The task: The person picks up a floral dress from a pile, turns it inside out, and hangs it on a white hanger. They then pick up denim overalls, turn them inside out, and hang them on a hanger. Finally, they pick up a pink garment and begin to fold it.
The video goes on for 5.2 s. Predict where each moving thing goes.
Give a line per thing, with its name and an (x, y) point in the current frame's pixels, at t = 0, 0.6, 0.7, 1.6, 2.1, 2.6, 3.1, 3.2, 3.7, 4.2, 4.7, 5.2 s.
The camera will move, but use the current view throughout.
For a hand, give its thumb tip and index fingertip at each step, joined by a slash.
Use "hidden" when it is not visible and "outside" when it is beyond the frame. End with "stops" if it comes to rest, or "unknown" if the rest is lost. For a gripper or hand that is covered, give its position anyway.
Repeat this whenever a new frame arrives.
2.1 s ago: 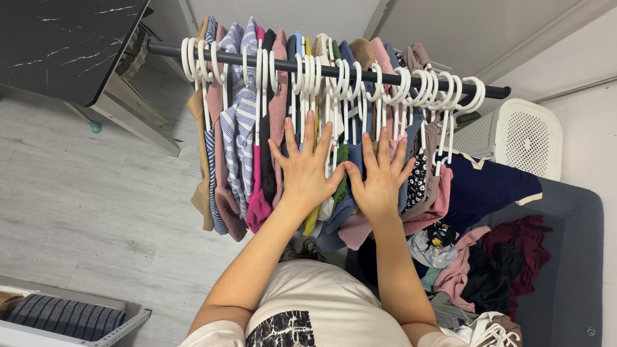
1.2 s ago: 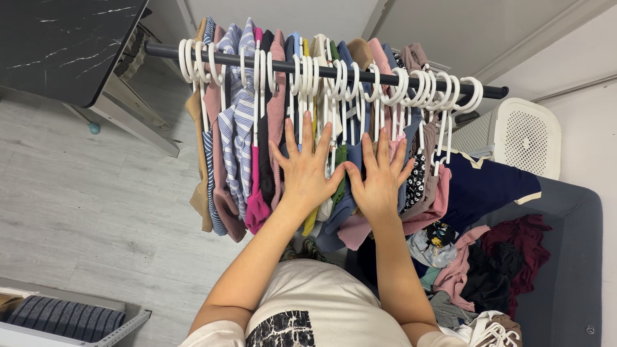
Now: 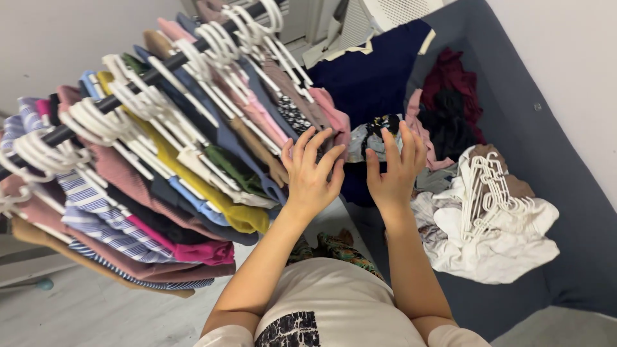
black floral dress: (376, 135) (376, 135) (376, 135) (376, 135) (386, 122) (442, 135) (549, 159) (556, 169) (528, 197) (534, 208) (526, 207) (499, 219)
left hand: (338, 162)/(341, 147) (418, 156)/(422, 145) (424, 157)/(427, 146) (369, 158)/(367, 147) (369, 156)/(362, 152) (421, 155)/(417, 152) (453, 157)/(440, 138) (475, 181)/(465, 156) (446, 181)/(439, 171) (444, 173)/(442, 168) (437, 169)/(448, 160) (453, 167)/(457, 161)
right hand: (369, 149)/(384, 132) (457, 150)/(471, 135) (457, 150)/(469, 135) (382, 145)/(383, 136) (381, 147)/(387, 138) (437, 155)/(438, 150) (509, 143)/(503, 141) (504, 144)/(499, 139) (514, 140)/(511, 137) (517, 147)/(523, 140) (502, 153)/(505, 147) (443, 172)/(440, 169)

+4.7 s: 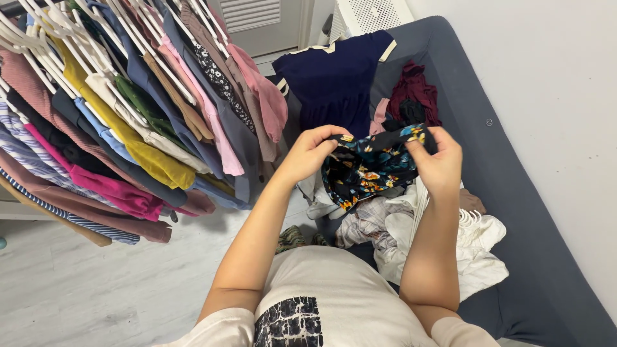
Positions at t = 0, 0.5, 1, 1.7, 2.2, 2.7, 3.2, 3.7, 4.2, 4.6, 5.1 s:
black floral dress: (368, 169) (349, 181) (363, 169) (355, 201) (368, 172) (391, 167) (404, 168) (388, 177) (385, 180) (365, 171) (386, 170)
left hand: (336, 143)/(348, 137) (350, 143)/(357, 138) (333, 174)/(331, 155) (369, 164)/(377, 142) (362, 178)/(357, 153) (356, 176)/(339, 166) (373, 151)/(373, 122) (372, 141)/(376, 145) (371, 184)/(368, 182) (370, 116)/(388, 135) (374, 176)/(374, 155)
right hand: (407, 138)/(412, 134) (356, 155)/(354, 152) (417, 134)/(410, 132) (371, 188)/(375, 145) (391, 136)/(388, 133) (449, 141)/(448, 132) (477, 150)/(470, 149) (420, 170)/(432, 149) (429, 148)/(422, 146) (382, 192)/(380, 163) (439, 141)/(408, 133)

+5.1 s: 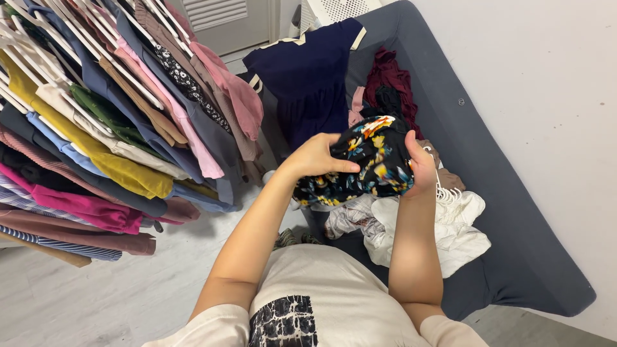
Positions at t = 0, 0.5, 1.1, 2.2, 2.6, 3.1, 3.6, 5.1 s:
black floral dress: (364, 164) (351, 181) (351, 158) (351, 176) (361, 155) (371, 153) (331, 156) (349, 163)
left hand: (352, 171)/(351, 149) (364, 174)/(375, 171) (333, 144)/(339, 132) (369, 143)/(378, 120) (352, 166)/(340, 109) (322, 137)/(338, 139) (337, 118)/(344, 115) (359, 150)/(371, 134)
right hand: (412, 129)/(382, 125) (396, 132)/(379, 133) (421, 136)/(413, 128) (362, 175)/(375, 143) (389, 137)/(380, 123) (424, 132)/(411, 118) (370, 151)/(374, 138) (354, 160)/(352, 147)

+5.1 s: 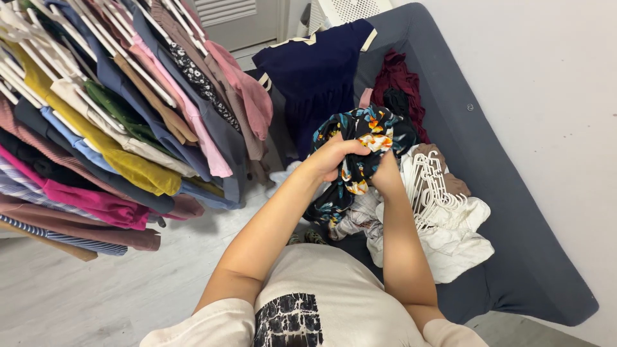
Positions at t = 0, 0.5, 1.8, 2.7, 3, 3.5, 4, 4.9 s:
black floral dress: (355, 162) (356, 155) (354, 158) (423, 146) (453, 138) (444, 151) (416, 149) (428, 135)
left hand: (366, 149)/(378, 133) (344, 160)/(324, 137) (357, 123)/(371, 124) (380, 146)/(368, 121) (402, 176)/(393, 132) (374, 126)/(373, 120) (438, 108)/(437, 94) (437, 132)/(429, 122)
right hand: (359, 159)/(357, 146) (399, 137)/(396, 131) (395, 161)/(409, 139) (499, 112)/(500, 109) (534, 115)/(533, 106) (548, 132)/(539, 119) (433, 160)/(434, 140) (454, 132)/(452, 114)

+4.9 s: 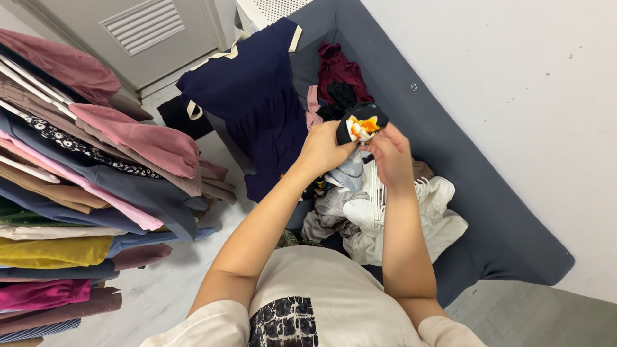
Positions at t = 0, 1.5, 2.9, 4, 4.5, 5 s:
black floral dress: (352, 147) (336, 138) (327, 140) (355, 157) (338, 158) (346, 166)
left hand: (356, 143)/(349, 133) (345, 104)/(350, 99) (303, 104)/(307, 97) (363, 157)/(350, 154) (335, 121)/(349, 116) (345, 167)/(351, 130)
right hand: (377, 137)/(370, 120) (347, 169)/(356, 145) (398, 150)/(400, 141) (386, 152)/(390, 126) (381, 146)/(392, 126) (386, 144)/(388, 129)

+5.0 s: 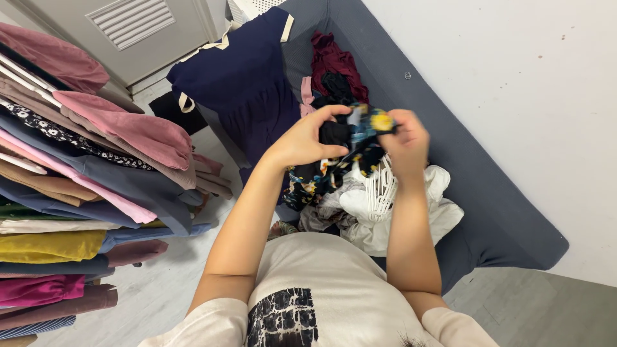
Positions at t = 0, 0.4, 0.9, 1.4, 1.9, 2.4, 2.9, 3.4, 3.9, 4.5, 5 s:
black floral dress: (342, 154) (339, 147) (348, 155) (355, 154) (351, 143) (326, 161) (322, 155) (316, 154) (315, 154) (311, 165) (322, 168)
white plastic hanger: hidden hidden hidden hidden hidden hidden hidden (365, 178) (375, 174) (336, 145) (375, 133)
left hand: (341, 154)/(347, 117) (293, 91)/(288, 89) (305, 108)/(299, 108) (320, 127)/(302, 104) (290, 91)/(290, 87) (357, 161)/(355, 134) (358, 160)/(353, 159) (351, 161)/(353, 153) (341, 164)/(346, 155) (354, 163)/(350, 151) (269, 128)/(277, 121)
right hand: (382, 132)/(385, 116) (409, 134)/(420, 123) (450, 136)/(441, 123) (455, 126)/(462, 123) (443, 120)/(443, 117) (367, 146)/(366, 138) (382, 188)/(383, 187) (364, 186)/(372, 188) (386, 183)/(390, 181) (358, 153)/(355, 146) (408, 135)/(408, 127)

